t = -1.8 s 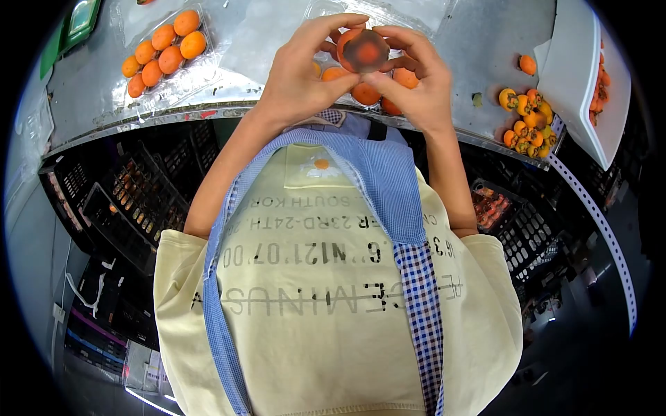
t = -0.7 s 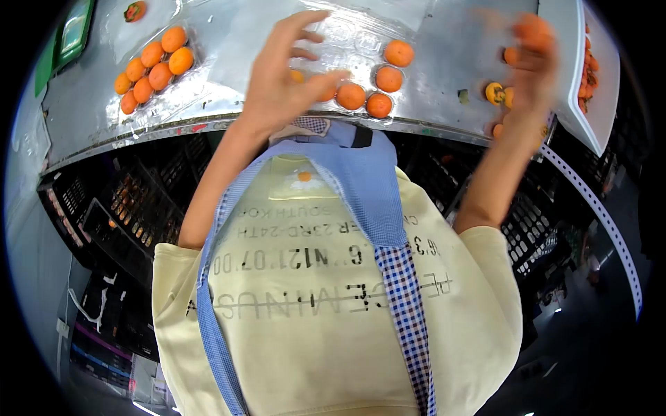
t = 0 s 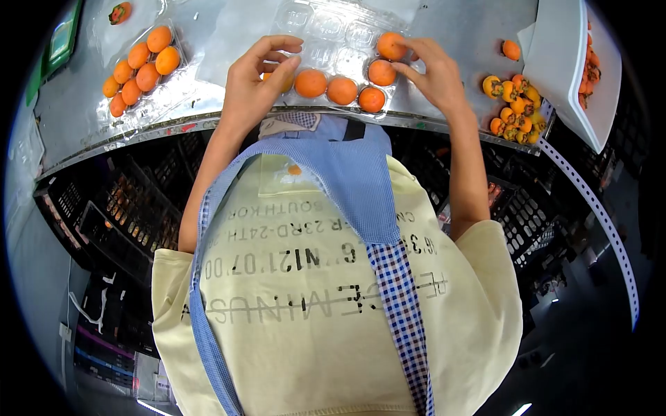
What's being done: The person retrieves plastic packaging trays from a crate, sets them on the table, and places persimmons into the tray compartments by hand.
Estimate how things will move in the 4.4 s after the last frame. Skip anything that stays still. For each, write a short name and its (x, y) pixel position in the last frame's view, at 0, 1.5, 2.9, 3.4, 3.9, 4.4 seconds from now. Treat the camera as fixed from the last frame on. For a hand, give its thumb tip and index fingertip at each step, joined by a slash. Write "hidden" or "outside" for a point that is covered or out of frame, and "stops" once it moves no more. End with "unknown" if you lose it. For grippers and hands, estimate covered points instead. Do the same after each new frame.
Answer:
orange persimmon: (391, 46) (335, 67) hidden hidden hidden hidden
orange persimmon: (382, 73) (382, 73) (381, 72) (387, 74) (342, 72) (381, 70)
left hand: (296, 62)/(298, 45) (343, 84)/(345, 36) (298, 59)/(300, 42) (343, 87)/(349, 52) (342, 92)/(349, 56) (363, 93)/(375, 44)
right hand: (397, 67)/(401, 40) (341, 77)/(357, 35) (387, 89)/(386, 59) (408, 65)/(378, 63) (363, 73)/(351, 58) (400, 49)/(371, 48)

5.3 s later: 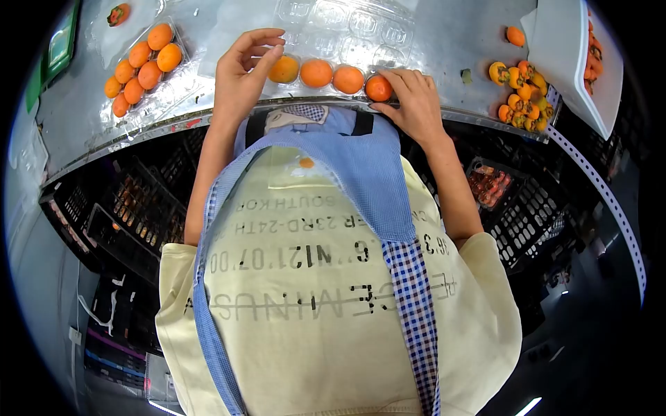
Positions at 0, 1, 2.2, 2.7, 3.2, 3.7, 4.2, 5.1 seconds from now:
orange persimmon: (379, 88) (356, 70) hidden hidden hidden hidden hidden hidden
orange persimmon: (349, 80) hidden (347, 80) (352, 60) (357, 53) hidden hidden hidden
orange persimmon: (316, 73) (316, 73) (316, 73) (316, 73) (316, 73) (320, 76) (320, 73) (331, 45)
left hand: (279, 51)/(281, 34) (354, 86)/(353, 45) (263, 46)/(264, 31) (330, 78)/(327, 42) (349, 81)/(346, 30) (315, 85)/(324, 67) (314, 82)/(328, 60) (315, 34)/(321, 33)
right hand: (378, 107)/(383, 73) (378, 64)/(351, 68) (350, 95)/(345, 67) (379, 46)/(346, 56) (381, 43)/(345, 44) unknown

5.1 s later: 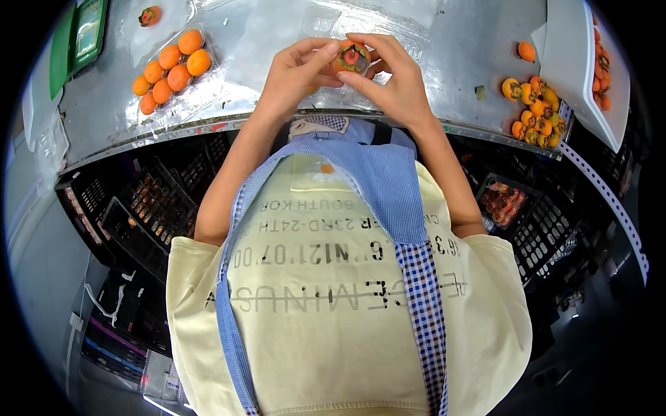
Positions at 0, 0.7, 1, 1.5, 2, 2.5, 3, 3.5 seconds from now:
orange persimmon: (352, 59) (444, 34) hidden hidden hidden hidden hidden hidden
yellow persimmon: (311, 87) (311, 87) (306, 80) (303, 74) (512, 81) (566, 109) hidden hidden
yellow-orange persimmon with calyx: hidden hidden hidden outside outside outside outside (419, 5)
left hand: (338, 48)/(343, 48) (325, 68)/(315, 35) (315, 91)/(296, 67) (313, 68)/(286, 71) (453, 58)/(434, 46) (354, 7)/outside outside outside/(350, 8)
right hand: (344, 76)/(350, 37) (470, 39)/(444, 22) (623, 100)/(625, 105) (610, 81)/(620, 89) (495, 84)/(506, 64) (564, 102)/(572, 102) outside (421, 12)/outside

